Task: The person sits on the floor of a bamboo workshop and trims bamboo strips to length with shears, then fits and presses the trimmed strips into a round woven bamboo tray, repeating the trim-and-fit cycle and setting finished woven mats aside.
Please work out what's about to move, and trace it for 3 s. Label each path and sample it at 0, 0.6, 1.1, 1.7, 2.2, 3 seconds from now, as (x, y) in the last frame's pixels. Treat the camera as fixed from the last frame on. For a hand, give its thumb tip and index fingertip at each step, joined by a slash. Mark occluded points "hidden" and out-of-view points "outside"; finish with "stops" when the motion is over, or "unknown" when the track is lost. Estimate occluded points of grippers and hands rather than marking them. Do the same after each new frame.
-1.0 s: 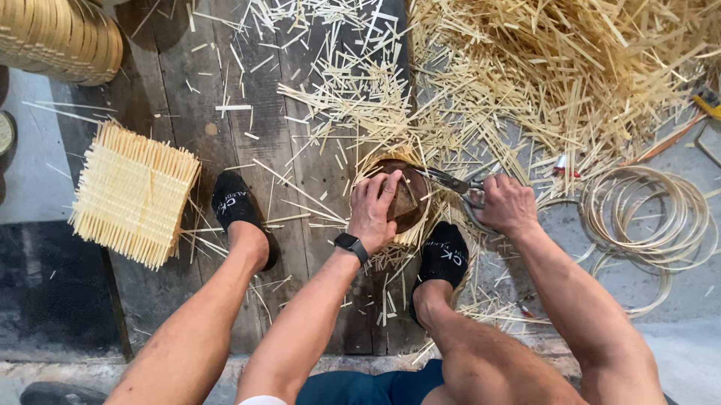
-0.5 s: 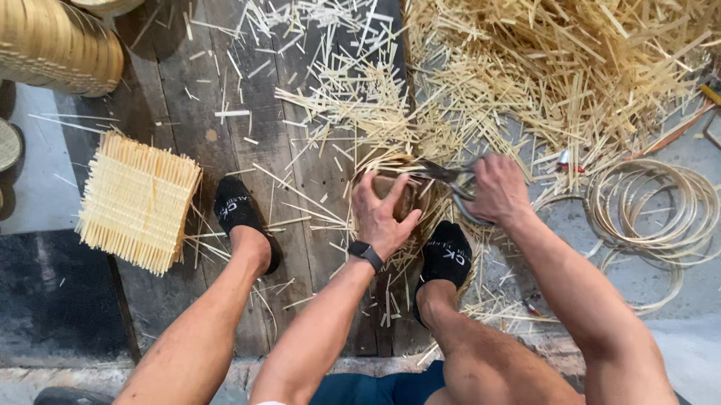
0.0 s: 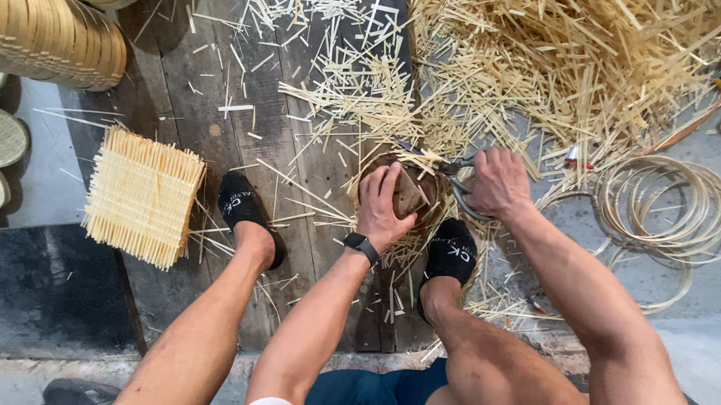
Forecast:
left hand: (412, 217)/(397, 164) (411, 217)/(386, 164) (403, 216)/(392, 164) (379, 222)/(406, 177) (402, 215)/(379, 165) (401, 223)/(402, 176)
right hand: (467, 180)/(489, 162) (468, 178)/(484, 161) (464, 181)/(484, 163) (457, 182)/(473, 161) (460, 178)/(474, 163) (453, 187)/(480, 163)

